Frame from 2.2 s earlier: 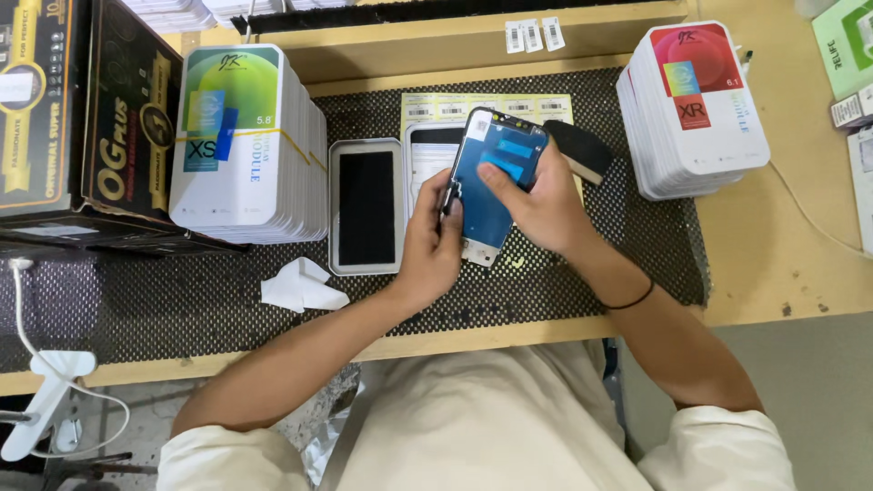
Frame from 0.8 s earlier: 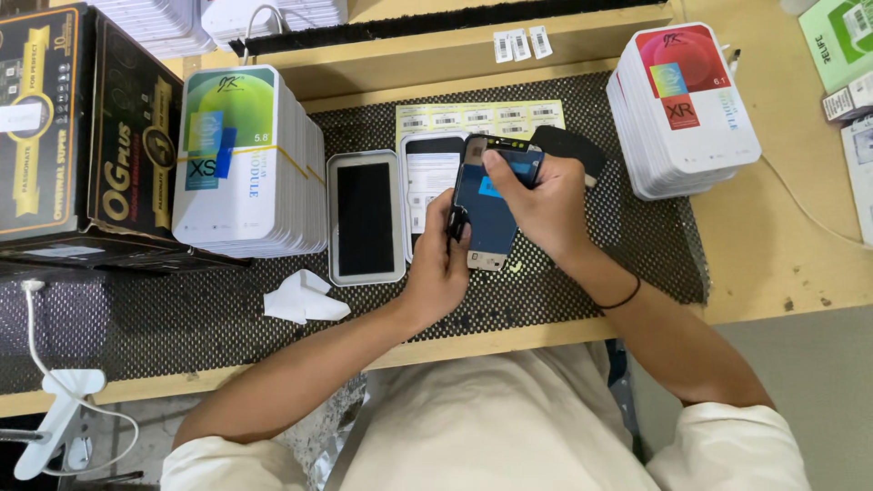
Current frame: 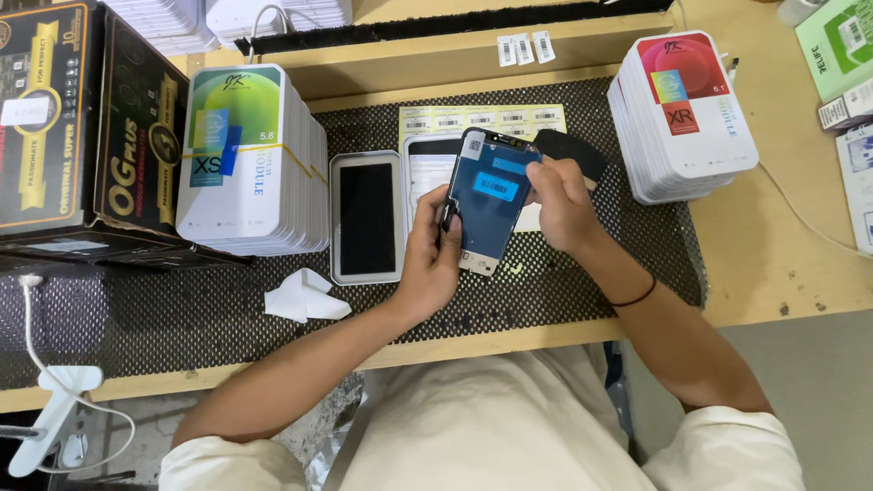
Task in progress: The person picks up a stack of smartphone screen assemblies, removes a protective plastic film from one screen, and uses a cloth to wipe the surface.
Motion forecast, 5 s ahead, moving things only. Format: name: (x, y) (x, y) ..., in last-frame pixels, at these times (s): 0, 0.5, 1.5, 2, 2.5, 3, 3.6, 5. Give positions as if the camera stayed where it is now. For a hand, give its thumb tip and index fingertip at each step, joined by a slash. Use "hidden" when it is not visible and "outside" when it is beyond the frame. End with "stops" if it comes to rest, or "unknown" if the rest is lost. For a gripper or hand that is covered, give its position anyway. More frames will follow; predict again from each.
phone screen assembly with blue backing and barcode sticker: (490, 200) (490, 202) (498, 205) (479, 194) (448, 172) (477, 159) (455, 183) (408, 211)
left hand: (453, 218)/(456, 186) (458, 220)/(459, 188) (468, 225)/(464, 191) (455, 212)/(447, 178) (425, 183)/(437, 157) (420, 198)/(415, 180) (433, 217)/(429, 199) (399, 192)/(367, 164)
right hand: (527, 163)/(523, 206) (541, 155)/(532, 210) (504, 173)/(515, 201) (510, 171)/(488, 170) (494, 178)/(488, 133) (528, 155)/(529, 114) (511, 175)/(507, 135) (458, 213)/(469, 197)

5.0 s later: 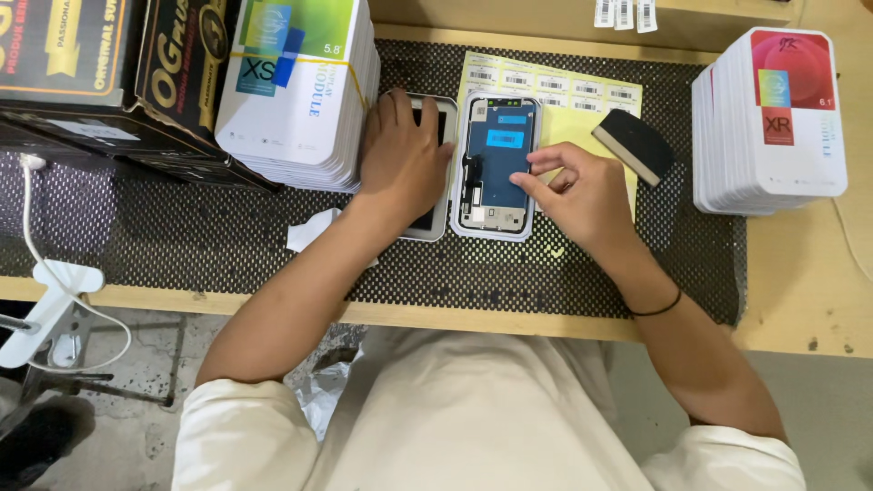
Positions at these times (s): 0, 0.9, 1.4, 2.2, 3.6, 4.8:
phone screen assembly with blue backing and barcode sticker: (498, 165) (531, 165) (531, 165) (531, 165) hidden hidden
red and white XR box lid with blue tape: (416, 168) (417, 168) (434, 184) (493, 180) (535, 174) (537, 174)
left hand: (449, 144)/(423, 106) (433, 128)/(427, 88) (449, 123)/(448, 90) (465, 129)/(487, 97) (522, 236)/(529, 155) (525, 198)/(520, 128)
right hand: (514, 180)/(530, 165) (555, 177)/(545, 158) (559, 176)/(549, 158) (516, 207)/(509, 144) (537, 160)/(568, 95) (532, 177)/(561, 104)

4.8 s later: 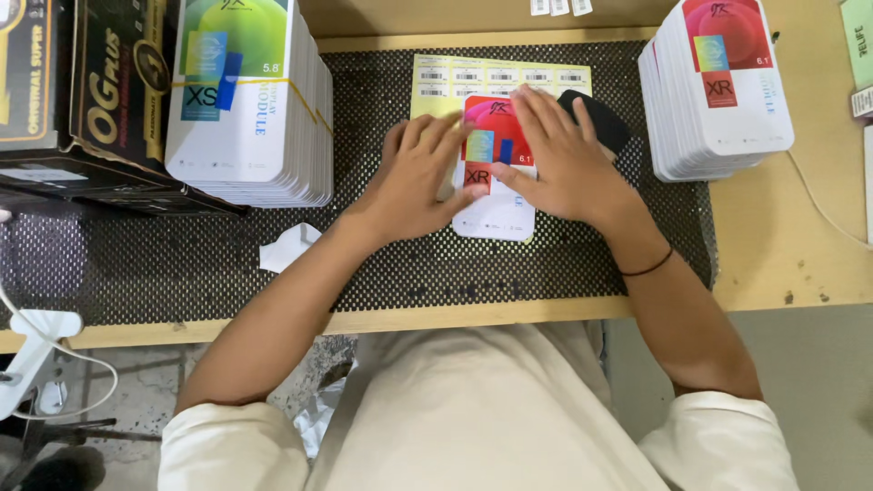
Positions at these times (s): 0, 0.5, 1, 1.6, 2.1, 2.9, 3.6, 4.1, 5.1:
red and white XR box lid with blue tape: (498, 166) (498, 170) (505, 173) (503, 186) (476, 125) (476, 85) (486, 78) (522, 100) (718, 56)
left hand: (486, 191)/(474, 123) (474, 177)/(470, 123) (470, 164)/(439, 114) (469, 165)/(445, 122) (420, 120)/(400, 98) (461, 130)/(467, 117) (470, 153)/(471, 122) (517, 214)/(532, 149) (498, 181)/(501, 147)
right hand: (493, 170)/(513, 95) (489, 171)/(520, 115) (536, 113)/(522, 92) (548, 86)/(511, 115) (502, 166)/(492, 189) (500, 174)/(506, 200) (495, 161)/(547, 71) (491, 170)/(601, 50) (699, 86)/(741, 44)

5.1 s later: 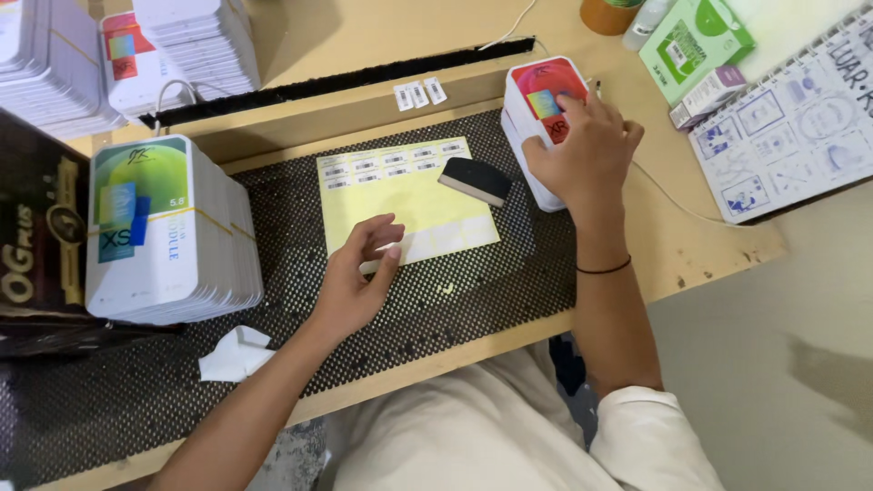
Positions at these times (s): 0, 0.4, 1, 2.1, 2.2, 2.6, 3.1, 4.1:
small stack of red and white XR boxes: (139, 61) (139, 61) (139, 61) (155, 55) (158, 52) (145, 47) outside (361, 222)
yellow rubber band: hidden hidden hidden (129, 27) (132, 23) (118, 17) (177, 60) (332, 177)
left hand: (396, 250)/(394, 220) (394, 247)/(393, 235) (368, 254)/(368, 250) (403, 283)/(411, 270) (403, 280)/(400, 275) (403, 279)/(406, 274) (372, 263)/(374, 257) (356, 235)/(347, 208)
right hand: (538, 139)/(557, 103) (403, 242)/(386, 219) (237, 123)/(197, 123) (154, 130)/(153, 91) (155, 122)/(149, 95) (128, 103)/(121, 70) outside (392, 222)/(374, 196)

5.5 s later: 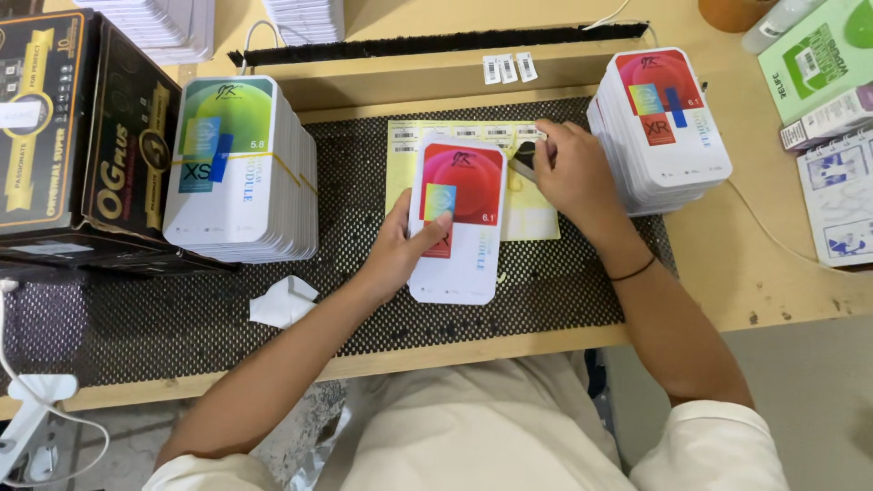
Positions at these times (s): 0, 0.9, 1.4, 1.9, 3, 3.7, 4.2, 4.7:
small stack of red and white XR boxes: (457, 218) (440, 193) (431, 186) (405, 183) (358, 179) (356, 180) (351, 173) (339, 176)
left hand: (451, 218)/(445, 201) (444, 212)/(418, 162) (447, 211)/(400, 144) (441, 199)/(400, 142) (375, 185)/(341, 150) (432, 234)/(383, 169) (409, 233)/(363, 162) (475, 258)/(437, 184)
right hand: (539, 143)/(534, 129) (459, 209)/(460, 176) (457, 211)/(456, 165) (459, 207)/(461, 158) (466, 194)/(459, 184) (460, 205)/(451, 188) (463, 208)/(453, 190) (471, 193)/(467, 173)

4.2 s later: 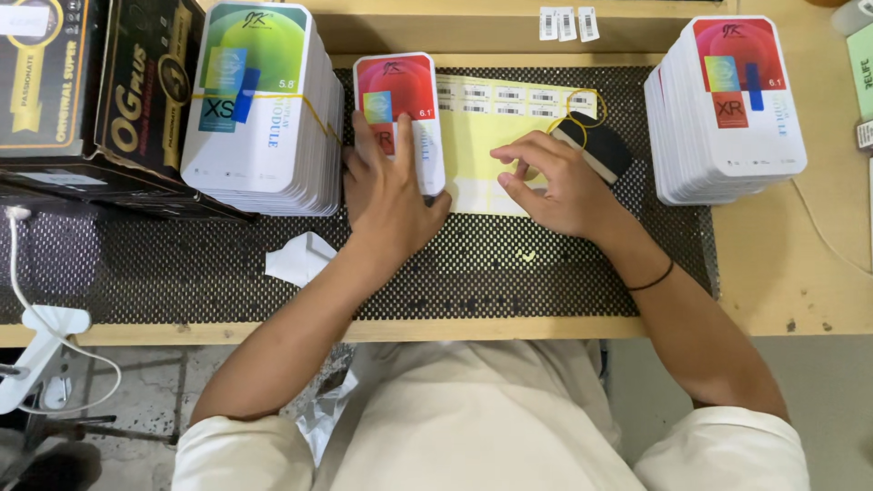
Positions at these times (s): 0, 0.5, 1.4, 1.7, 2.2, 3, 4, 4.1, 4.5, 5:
red and white XR box lid: hidden (468, 151) (486, 174) (485, 174) (464, 130) (418, 129) (398, 136) stops
white box tray: hidden (470, 154) (487, 178) (504, 191) stops
white instruction leaflet: hidden hidden hidden hidden (496, 191) (528, 153) (546, 143) (551, 141) (565, 146) (569, 115)
left hand: (439, 199)/(397, 117) (508, 234)/(476, 149) (528, 246)/(495, 182) (526, 245)/(520, 186) (468, 193)/(479, 136) (474, 199)/(455, 153) (501, 267)/(492, 166) (502, 269)/(495, 167) (504, 268)/(491, 161) (471, 189)/(469, 155)
right hand: (502, 179)/(493, 158) (511, 163)/(509, 140) (571, 184)/(528, 135) (563, 183)/(526, 134) (525, 176)/(512, 121) (544, 143)/(538, 102) (522, 140)/(522, 130) (527, 137)/(528, 133) (532, 139)/(538, 122) (531, 156)/(518, 136)

